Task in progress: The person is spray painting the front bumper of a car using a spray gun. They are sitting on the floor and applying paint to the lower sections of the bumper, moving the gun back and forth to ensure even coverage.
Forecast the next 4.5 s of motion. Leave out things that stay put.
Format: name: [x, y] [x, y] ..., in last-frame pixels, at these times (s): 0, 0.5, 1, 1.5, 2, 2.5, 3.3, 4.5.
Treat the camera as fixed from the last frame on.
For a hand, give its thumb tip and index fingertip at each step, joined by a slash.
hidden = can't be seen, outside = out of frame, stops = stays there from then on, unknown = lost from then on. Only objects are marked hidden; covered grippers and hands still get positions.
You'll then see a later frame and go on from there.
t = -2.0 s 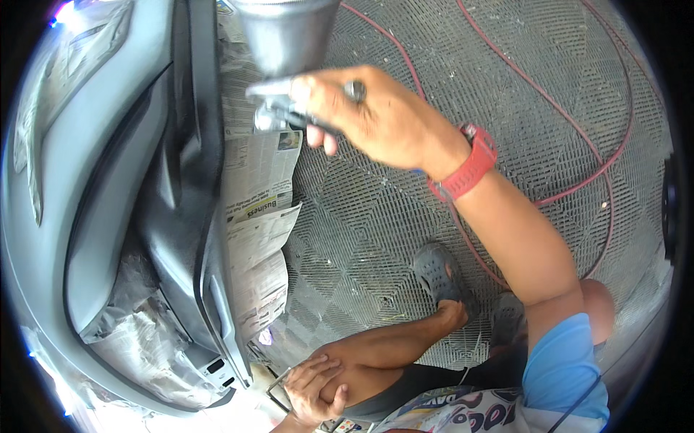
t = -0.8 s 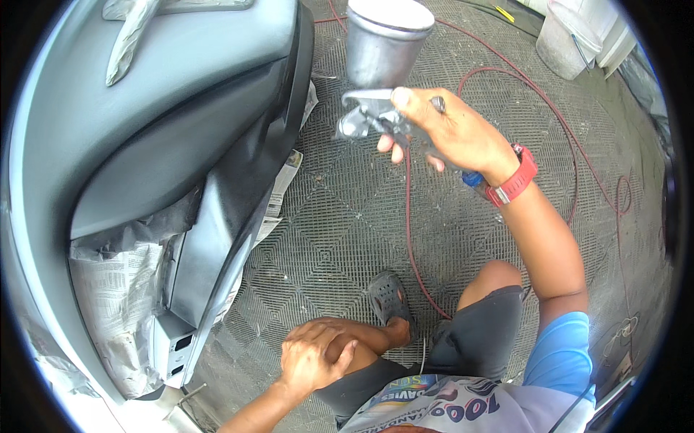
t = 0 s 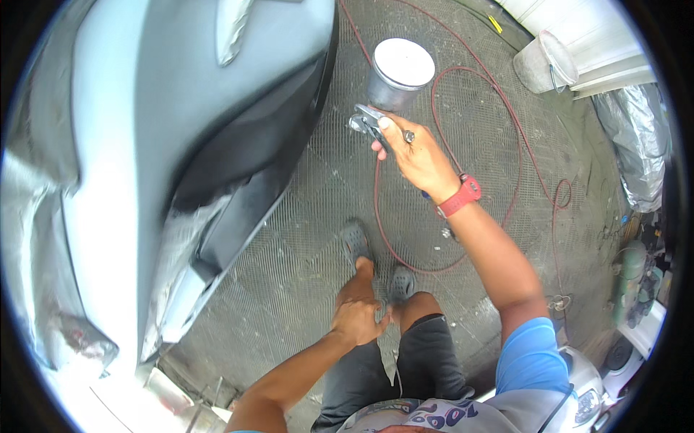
silver spray gun with paint cup and air hose: [378, 117] [304, 215] [238, 282] [192, 342] [179, 362] [198, 341] [180, 365] [212, 363]
left hand: [385, 316]/[376, 309] [380, 361]/[378, 358] [366, 401]/[369, 400] [347, 412]/[350, 408] [333, 423]/[337, 421] [338, 420]/[344, 418] [335, 420]/[338, 416] [364, 425]/[350, 411]
right hand: [379, 122]/[368, 116] [304, 229]/[306, 204] [232, 291]/[246, 279] [185, 349]/[201, 337] [172, 369]/[185, 357] [187, 352]/[209, 333] [174, 372]/[187, 360] [214, 376]/[211, 351]

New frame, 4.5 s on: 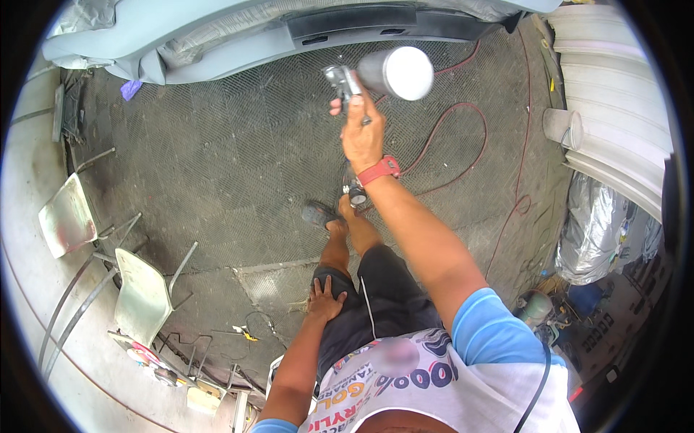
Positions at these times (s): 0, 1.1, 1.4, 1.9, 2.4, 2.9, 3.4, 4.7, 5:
silver spray gun with paint cup and air hose: [349, 82] [472, 74] [464, 71] [515, 61] [455, 56] [343, 76] [209, 102] [272, 100] [261, 89]
right hand: [351, 94]/[351, 73] [477, 79]/[465, 75] [472, 75]/[457, 72] [523, 60]/[506, 63] [470, 59]/[445, 59] [350, 81]/[342, 79] [207, 106]/[214, 103] [265, 107]/[280, 90] [255, 106]/[264, 79]

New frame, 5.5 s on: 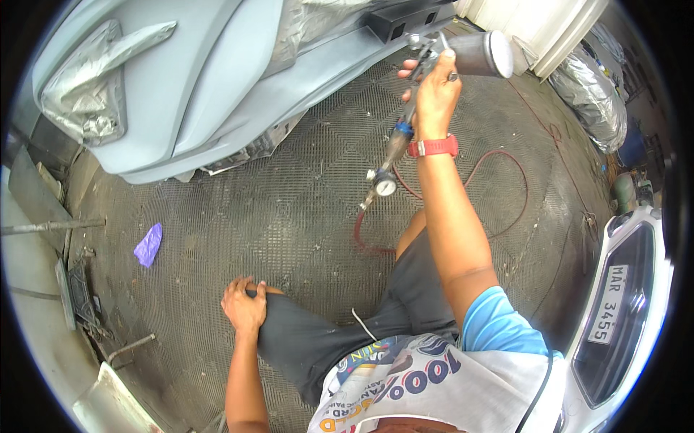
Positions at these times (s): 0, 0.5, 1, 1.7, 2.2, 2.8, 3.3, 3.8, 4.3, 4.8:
silver spray gun with paint cup and air hose: [434, 52] [389, 71] [316, 121] [298, 140] [297, 145] [362, 129] [292, 163] [367, 128] [365, 119] [427, 72]
right hand: [449, 51]/[419, 53] [404, 66]/[375, 80] [334, 115]/[304, 117] [310, 142]/[289, 141] [307, 148]/[289, 139] [377, 132]/[349, 131] [294, 173]/[289, 155] [377, 134]/[358, 125] [386, 112]/[354, 117] [441, 65]/[411, 75]

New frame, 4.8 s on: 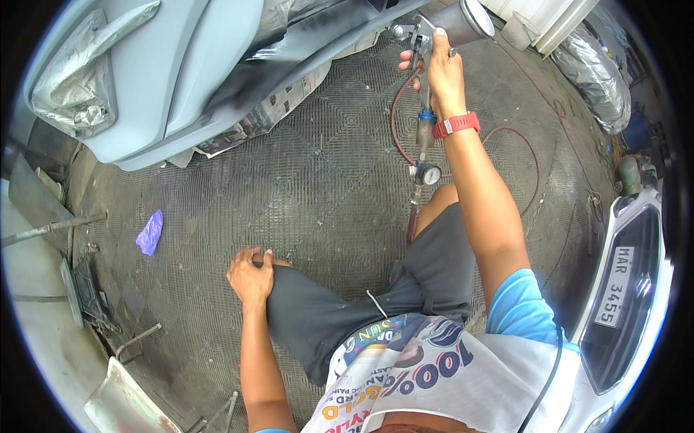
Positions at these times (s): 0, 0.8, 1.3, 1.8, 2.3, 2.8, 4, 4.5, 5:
silver spray gun with paint cup and air hose: [425, 37] [406, 20] [329, 79] [298, 95] [292, 82] [302, 77] outside [304, 76] [288, 85]
left hand: [268, 253]/[256, 250] [271, 252]/[258, 248] [263, 262]/[251, 258] [242, 296]/[231, 292] [244, 307]/[233, 304] [251, 305]/[240, 302] [244, 312]/[232, 309] [246, 312]/[233, 308] [256, 297]/[241, 295]
right hand: [440, 30]/[409, 41] [424, 11]/[392, 28] [342, 85]/[319, 70] [304, 106]/[284, 92] [299, 93]/[281, 78] [314, 88]/[290, 82] outside [318, 88]/[290, 75] [293, 102]/[277, 82]

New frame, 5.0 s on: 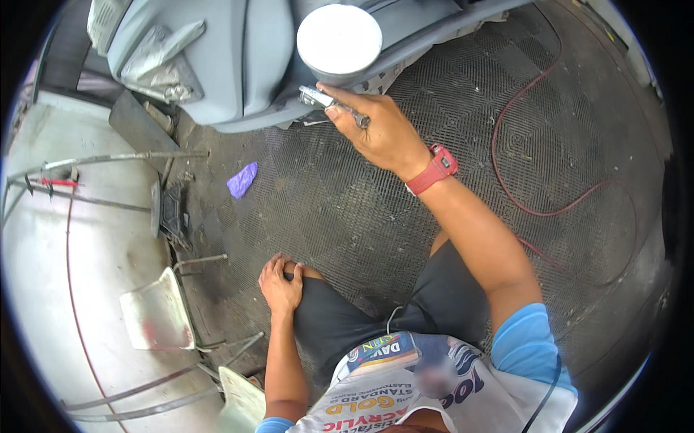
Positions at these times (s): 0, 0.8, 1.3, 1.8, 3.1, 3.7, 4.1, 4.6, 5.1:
silver spray gun with paint cup and air hose: [327, 95] [253, 139] [253, 126] [244, 94] [246, 56] [263, 87] [263, 40] [262, 122] [289, 1]
left hand: [298, 266]/[288, 259] [321, 237]/[314, 231] [326, 233]/[320, 226] [327, 231]/[321, 224] [331, 227]/[323, 219] stops
right hand: [324, 116]/[322, 89] [248, 146]/[261, 129] [248, 138]/[264, 122] [230, 100]/[263, 98] [216, 49]/[267, 56] [241, 80]/[278, 88] [227, 39]/[296, 48] [249, 131]/[279, 117] outside/[323, 20]

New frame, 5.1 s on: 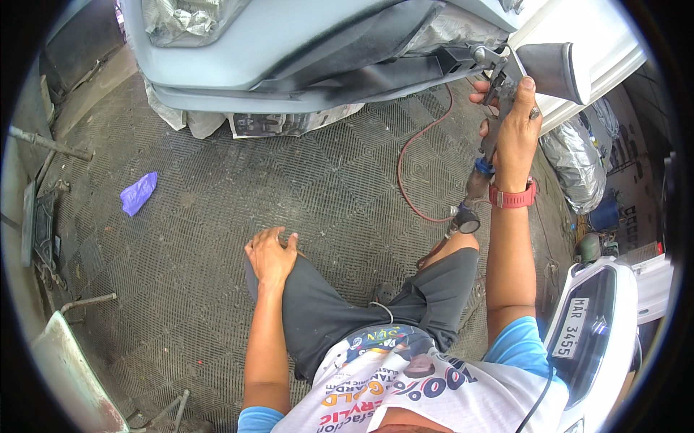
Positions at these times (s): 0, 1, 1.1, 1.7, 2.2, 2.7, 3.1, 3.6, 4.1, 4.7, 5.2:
silver spray gun with paint cup and air hose: [505, 74] [310, 121] [331, 130] [379, 135] [374, 142] [357, 163] [343, 184] [326, 199] [259, 219] [219, 192] [236, 188]
left hand: [293, 237]/[281, 230] [283, 246]/[271, 239] [281, 247]/[268, 242] [273, 253]/[261, 248] [274, 266]/[260, 260] [301, 308]/[281, 300] [334, 368]/[307, 363] [126, 357]/[110, 352] [92, 351]/[69, 338] [92, 351]/[69, 338] [91, 347]/[66, 331]
right hand: [525, 78]/[488, 79] [320, 126]/[305, 118] [346, 138]/[323, 133] [390, 145]/[366, 139] [378, 156]/[371, 135] [347, 179]/[354, 152] [338, 201]/[338, 172] [320, 216]/[321, 185] [257, 234]/[265, 207] [216, 207]/[232, 180] [236, 201]/[243, 174]

